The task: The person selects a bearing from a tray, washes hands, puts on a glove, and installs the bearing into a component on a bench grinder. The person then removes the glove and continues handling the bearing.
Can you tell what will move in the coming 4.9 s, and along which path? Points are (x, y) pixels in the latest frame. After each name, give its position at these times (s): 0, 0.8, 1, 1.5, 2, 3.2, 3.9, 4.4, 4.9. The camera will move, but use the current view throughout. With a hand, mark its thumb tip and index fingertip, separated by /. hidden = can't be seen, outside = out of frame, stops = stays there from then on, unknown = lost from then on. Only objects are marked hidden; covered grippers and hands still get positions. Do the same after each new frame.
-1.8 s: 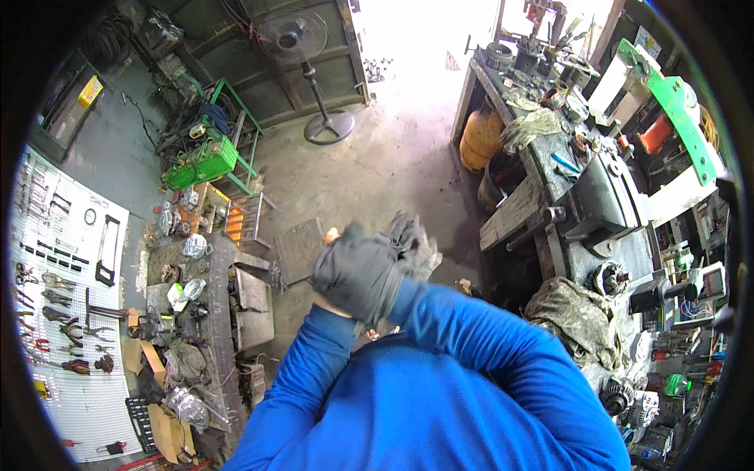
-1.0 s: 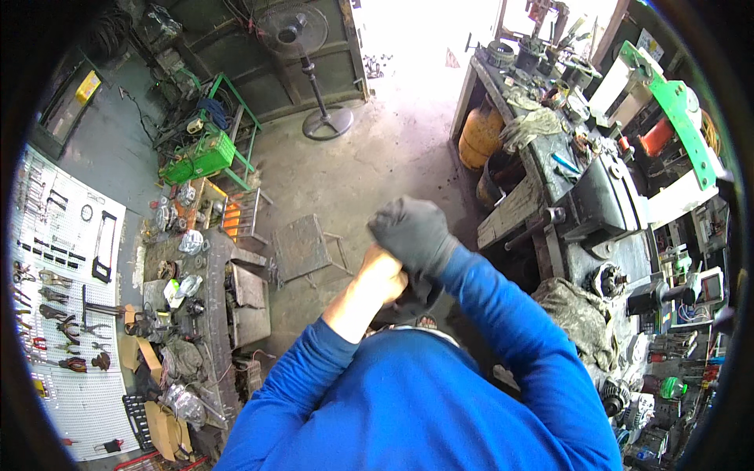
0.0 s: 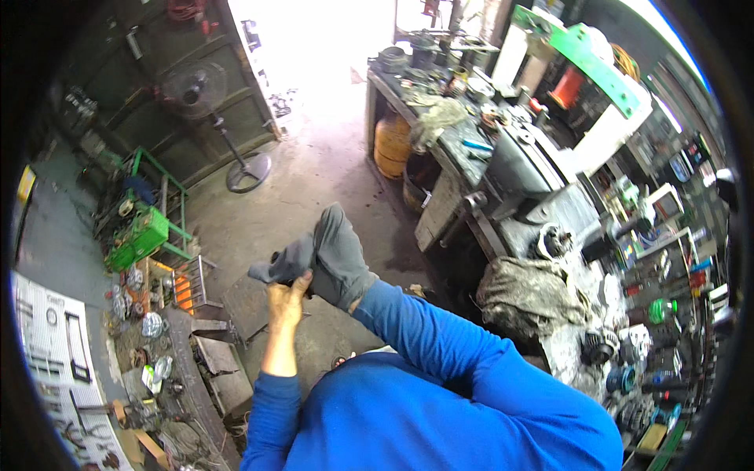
dark gray cloth rag: (324, 259) (440, 242) (420, 259) (424, 170) (402, 149) (403, 115) (442, 137) (455, 125) (420, 141)
left hand: (317, 277)/(304, 259) (415, 313)/(415, 283) (398, 297)/(392, 287) (410, 173)/(410, 163) (407, 165)/(409, 132) (384, 92)/(410, 83) (427, 129)/(455, 130) (455, 135)/(468, 148) (442, 147)/(441, 157)
right hand: (331, 214)/(311, 253) (437, 218)/(430, 224) (399, 237)/(401, 238) (421, 150)/(409, 152) (414, 143)/(398, 142) (403, 99)/(410, 100) (445, 128)/(452, 131) (454, 129)/(468, 139) (405, 151)/(418, 163)

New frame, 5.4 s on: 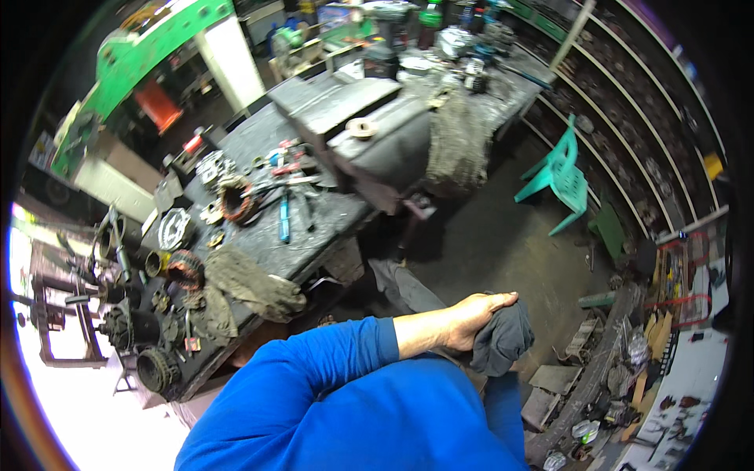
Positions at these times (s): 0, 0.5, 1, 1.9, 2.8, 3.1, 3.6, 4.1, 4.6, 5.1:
dark gray cloth rag: (500, 337) (521, 303) (609, 228) (590, 108) (513, 71) (512, 69) (512, 69) (512, 69) (509, 70) (526, 60)
small round metal bearing: (360, 127) (360, 127) (360, 127) (360, 127) (360, 127) (360, 127) (450, 77) (496, 58) (523, 54) (515, 61)
left hand: (510, 292)/(520, 308) (516, 286)/(497, 274) (591, 231)/(590, 227) (477, 186)/(467, 190) (500, 209)/(495, 218) (394, 148)/(376, 161) (289, 209)/(272, 225) (501, 58)/(491, 54) (525, 50)/(522, 53) (524, 65)/(518, 63)
right hand: (498, 322)/(485, 303) (538, 306)/(537, 295) (633, 236)/(618, 226) (586, 118)/(582, 112) (514, 69)/(513, 68) (517, 45)/(515, 48) (531, 77)/(530, 78) (530, 72)/(528, 73) (515, 66)/(515, 71) (537, 38)/(536, 40)

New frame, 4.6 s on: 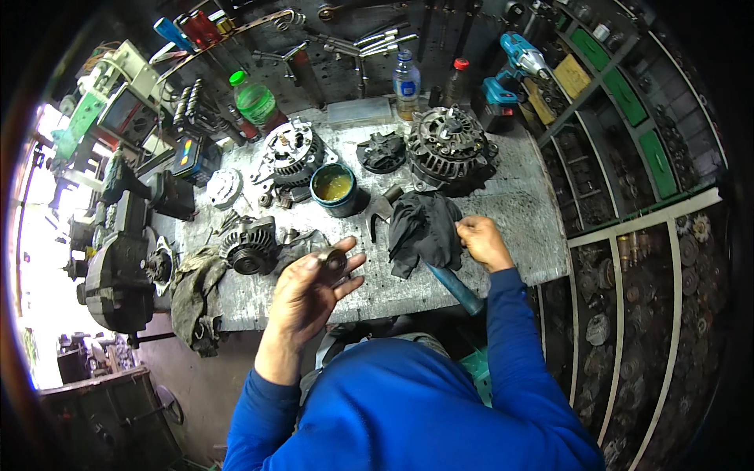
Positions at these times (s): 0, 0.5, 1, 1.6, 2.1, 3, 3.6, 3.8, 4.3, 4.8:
dark gray cloth rag: (423, 230) (410, 251) (406, 244) (407, 247) (418, 257) (432, 259) (435, 257) (438, 256) (444, 270) (439, 265)
small round metal bearing: (333, 260) (365, 248) (333, 249) (358, 251) (358, 239) (359, 240) (354, 240) (351, 239) (349, 237) (364, 240)
left hand: (307, 265)/(336, 256) (370, 269)/(365, 253) (345, 265)/(337, 249) (374, 270)/(363, 246) (371, 262)/(361, 240) (372, 262)/(362, 241) (366, 259)/(359, 241) (363, 256)/(356, 237) (361, 252)/(355, 234) (375, 263)/(369, 237)
right hand: (459, 222)/(459, 229) (529, 197)/(507, 205) (410, 275)/(435, 275) (420, 270)/(440, 267) (459, 258)/(448, 248) (442, 294)/(461, 311) (455, 289)/(470, 293) (477, 271)/(479, 280) (482, 244)/(491, 250) (494, 228)/(494, 230)

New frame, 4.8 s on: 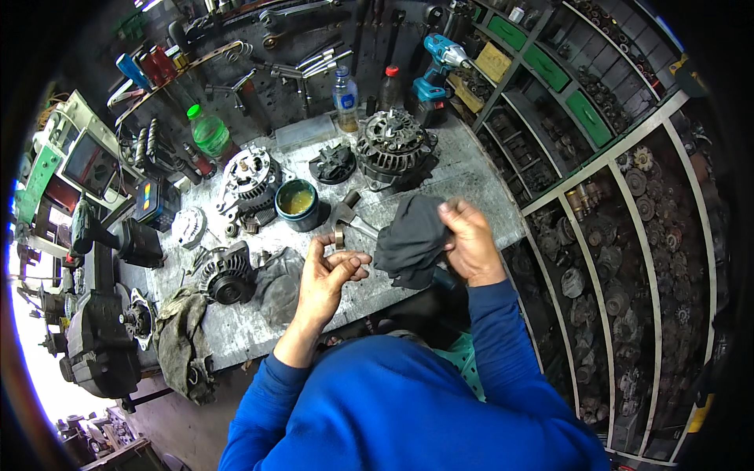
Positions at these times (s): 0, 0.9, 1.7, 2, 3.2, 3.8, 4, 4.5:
dark gray cloth rag: (412, 240) (419, 248) (394, 262) (399, 267) (400, 260) (401, 267) (401, 266) (405, 271)
small round metal bearing: (338, 238) (352, 244) (363, 261) (363, 266) (373, 278) stops
left hand: (352, 259)/(340, 239) (359, 266)/(354, 247) (367, 279)/(361, 263) (373, 281)/(366, 264) (382, 296)/(374, 277) (377, 291)/(369, 274) stops
right hand: (451, 200)/(451, 202) (400, 266)/(396, 233) (348, 284)/(342, 268) (352, 286)/(345, 266) (356, 287)/(358, 272) (366, 281)/(364, 268) (360, 283)/(364, 269) (366, 290)/(364, 276)

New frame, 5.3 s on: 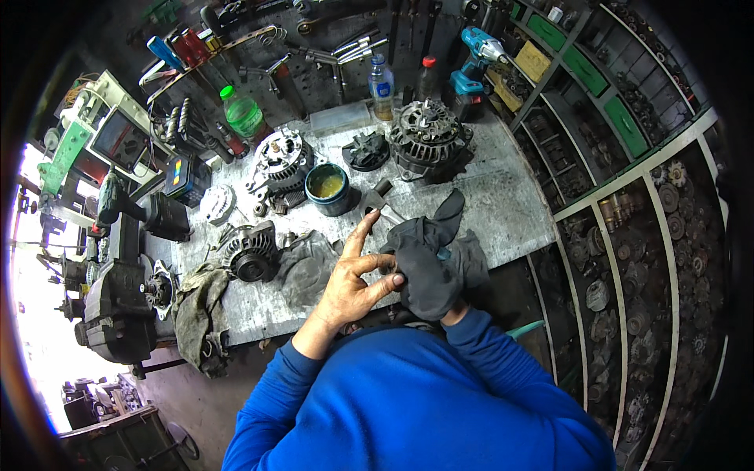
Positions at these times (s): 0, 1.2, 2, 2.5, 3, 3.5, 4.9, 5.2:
dark gray cloth rag: (432, 264) (427, 258) (435, 247) (478, 200) (485, 228) (460, 228) hidden hidden
small round metal bearing: (395, 264) (384, 253) (394, 245) (368, 238) (279, 317) (201, 457) (102, 437) (93, 416)
left hand: (398, 282)/(397, 261) (388, 269)/(390, 252) (393, 243)/(398, 244) (365, 241)/(362, 241) (273, 331)/(279, 313) (203, 463)/(194, 450) (107, 444)/(101, 437) (93, 417)/(90, 413)
right hand: (392, 274)/(389, 258) (382, 278)/(372, 252) (400, 251)/(399, 240) (456, 207)/(452, 187) (509, 246)/(508, 232) (458, 229)/(455, 217) (159, 386)/(164, 380) (136, 380)/(139, 375)

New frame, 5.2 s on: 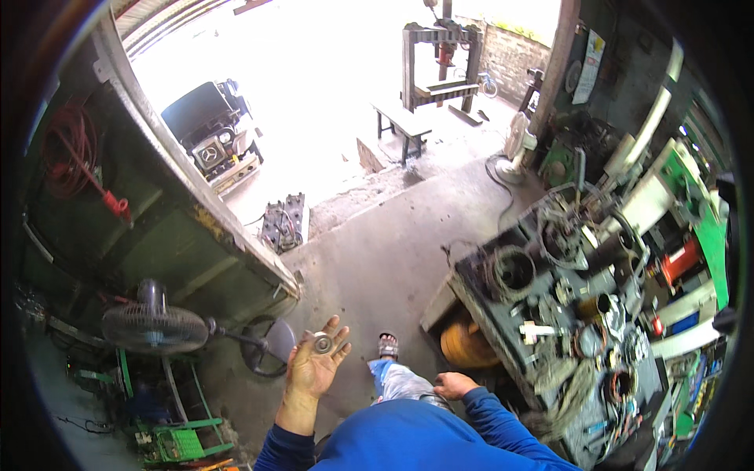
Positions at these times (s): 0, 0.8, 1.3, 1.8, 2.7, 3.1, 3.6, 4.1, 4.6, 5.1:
small round metal bearing: (322, 343) (364, 111) (427, 88) (459, 72) (487, 68) (492, 71) (511, 72) (510, 72) (522, 74) (527, 79)
left hand: (311, 337)/(317, 322) (353, 116)/(366, 109) (423, 84)/(427, 87) (455, 69)/(458, 72) (486, 67)/(487, 69) (491, 70)/(492, 71) (510, 70)/(510, 72) (509, 71)/(509, 72) (521, 74)/(521, 75) (526, 77)/(526, 79)
right hand: (435, 389)/(438, 382) (430, 246)/(433, 251) (459, 199)/(460, 206) (467, 135)/(470, 141) (498, 101)/(499, 104) (501, 100)/(501, 102) (529, 92)/(531, 93) (536, 90)/(539, 90) (536, 90)/(538, 90) (527, 79)/(526, 81)

